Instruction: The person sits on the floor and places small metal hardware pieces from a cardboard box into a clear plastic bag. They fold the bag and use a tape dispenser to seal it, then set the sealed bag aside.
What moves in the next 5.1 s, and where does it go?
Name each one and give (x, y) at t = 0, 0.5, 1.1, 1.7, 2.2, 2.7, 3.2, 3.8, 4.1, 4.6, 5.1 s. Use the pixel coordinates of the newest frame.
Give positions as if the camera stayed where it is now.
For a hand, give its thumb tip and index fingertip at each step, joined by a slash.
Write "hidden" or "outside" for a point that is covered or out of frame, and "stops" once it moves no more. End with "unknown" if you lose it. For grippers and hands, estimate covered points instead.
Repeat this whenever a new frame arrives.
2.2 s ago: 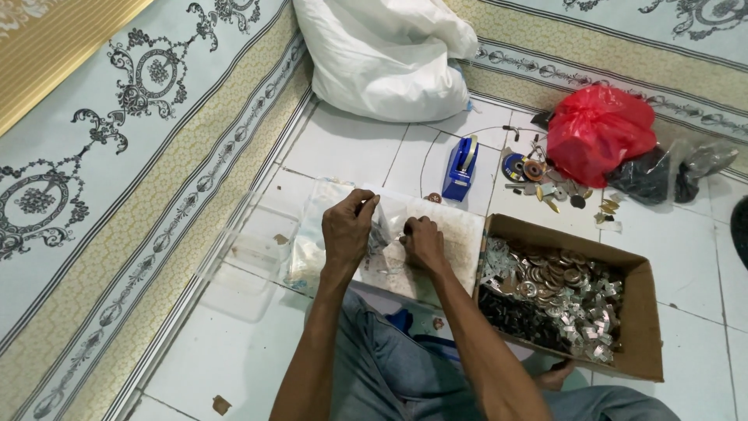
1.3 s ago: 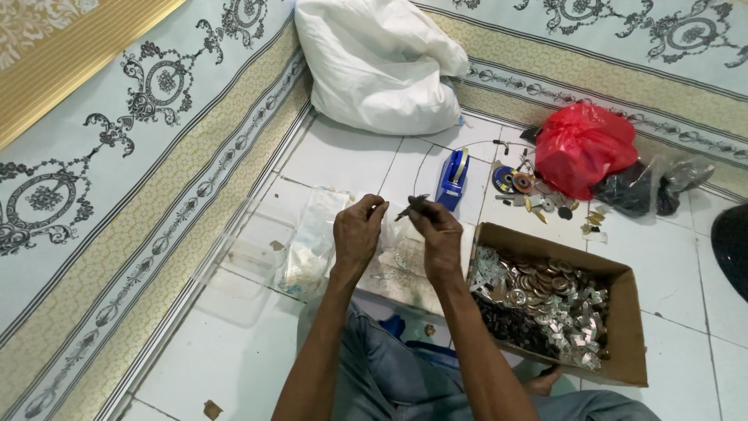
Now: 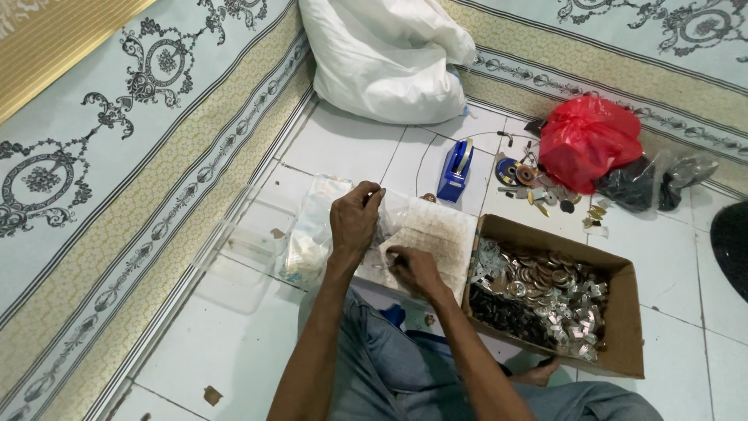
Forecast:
clear plastic bag of metal pieces: (386, 226) (386, 226) (385, 231) (386, 234) (417, 237) (442, 223) (429, 246) (427, 232) (427, 241) stops
pinch of small metal pieces: (392, 260) (394, 262) (393, 208) hidden hidden hidden hidden hidden hidden hidden hidden
left hand: (382, 193)/(383, 195) (381, 194)/(383, 196) (383, 196)/(384, 197) (390, 198)/(388, 199) (414, 200)/(418, 198) (443, 237)/(449, 232) (404, 299)/(408, 269) (403, 290)/(407, 266) (415, 295)/(413, 274) (421, 261)/(413, 273) (417, 276)/(412, 276)
right hand: (394, 268)/(387, 249) (395, 268)/(395, 258) (389, 208)/(392, 201) (400, 210)/(396, 204) (443, 196)/(435, 188) (459, 249)/(457, 242) (433, 306)/(440, 289) (410, 251)/(425, 225) (445, 244)/(451, 237) (434, 271)/(433, 272) (452, 276)/(450, 280)

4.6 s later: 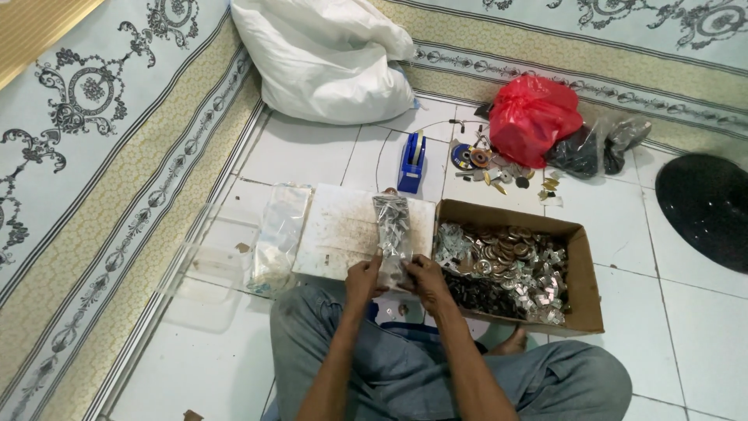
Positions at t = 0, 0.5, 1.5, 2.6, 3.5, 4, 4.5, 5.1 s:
left hand: (387, 255)/(382, 267) (386, 270)/(382, 270) (409, 251)/(410, 228) (378, 299)/(375, 261) (377, 281)/(371, 281) (373, 282)/(367, 274) (383, 288)/(379, 284) (377, 277)/(379, 274)
right hand: (401, 262)/(402, 263) (419, 265)/(419, 269) (400, 284)/(402, 285) (402, 301)/(414, 280) (410, 278)/(408, 277) (402, 282)/(402, 275) (402, 310)/(398, 280) (412, 280)/(406, 272)

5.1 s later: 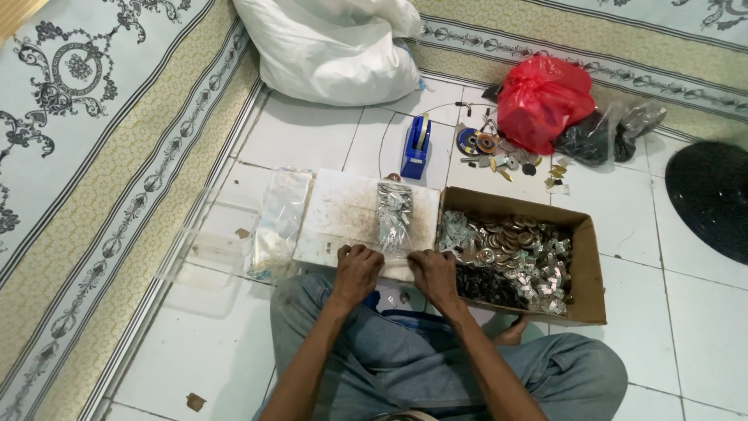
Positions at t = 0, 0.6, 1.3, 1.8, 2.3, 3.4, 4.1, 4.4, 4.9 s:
left hand: (379, 264)/(382, 260) (377, 260)/(383, 257) (379, 252)/(381, 248) (378, 248)/(378, 240) (407, 266)/(387, 250) (418, 289)/(395, 238) (422, 299)/(397, 247) stops
right hand: (415, 266)/(410, 258) (410, 267)/(403, 261) (411, 253)/(408, 248) (410, 253)/(415, 244) (411, 265)/(405, 247) (431, 159)/(430, 159) (417, 150)/(426, 157) (419, 149)/(427, 155) (416, 155)/(423, 154)

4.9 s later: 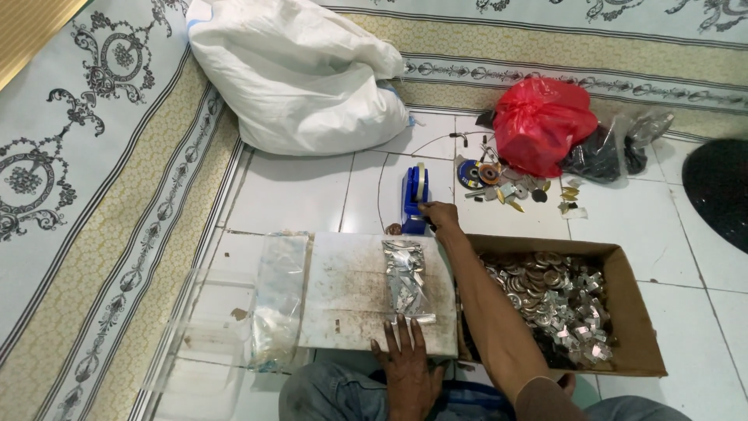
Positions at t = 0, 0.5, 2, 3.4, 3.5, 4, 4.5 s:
blue tape dispenser: (415, 199) (415, 199) (421, 189) stops

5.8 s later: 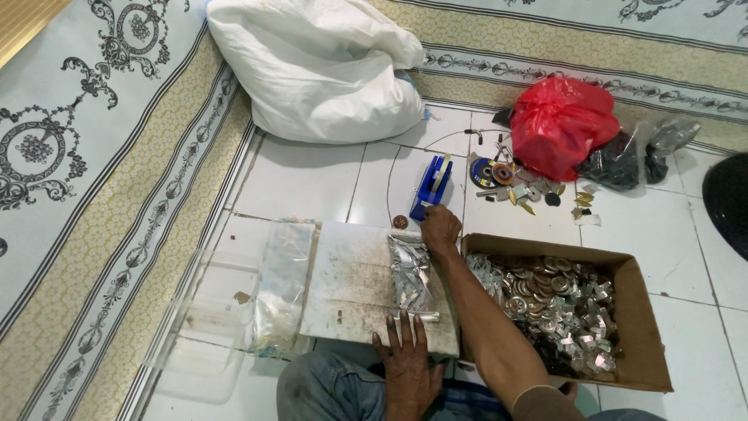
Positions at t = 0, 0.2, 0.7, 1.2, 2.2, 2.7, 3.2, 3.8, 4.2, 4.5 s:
clear plastic bag of metal pieces: (411, 275) (410, 274) (409, 272) (405, 263) (407, 257) stops
strip of clear tape: (428, 206) (428, 205) (429, 205) (421, 255) (408, 287) (407, 287) (406, 289) hidden hidden hidden
left hand: (445, 367)/(418, 317) (445, 366)/(419, 317) (440, 363)/(418, 314) (438, 349)/(413, 304) (436, 337)/(417, 300) (431, 338)/(418, 300) (426, 343)/(413, 302) (427, 337)/(409, 296) stops
right hand: (435, 221)/(425, 217) (434, 218)/(427, 223) (436, 208)/(436, 202) (425, 255)/(424, 250) (417, 292)/(411, 288) (419, 290)/(414, 285) (415, 293)/(410, 290) (415, 304)/(407, 291) (418, 304)/(407, 286) (420, 304)/(405, 284)

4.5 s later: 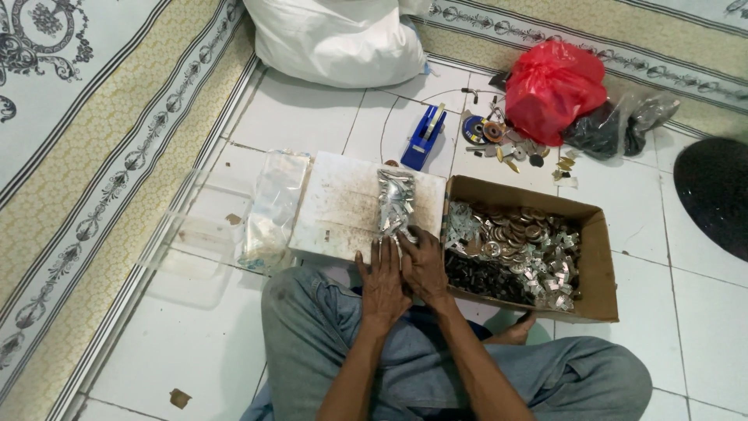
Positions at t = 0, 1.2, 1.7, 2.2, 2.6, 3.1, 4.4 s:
clear plastic bag of metal pieces: (396, 203) (397, 205) (398, 207) (399, 209) (402, 228) (384, 223) (386, 223)
left hand: (406, 284)/(395, 240) (405, 278)/(391, 236) (397, 263)/(385, 227) (389, 228)/(397, 219) (391, 198)/(395, 203) (344, 210)/(352, 212) (394, 246)/(375, 219)
right hand: (407, 250)/(395, 231) (409, 241)/(419, 217) (400, 234)/(404, 238) (406, 238)/(407, 235) (437, 213)/(405, 217) (404, 223)/(409, 208) (399, 217)/(403, 214)

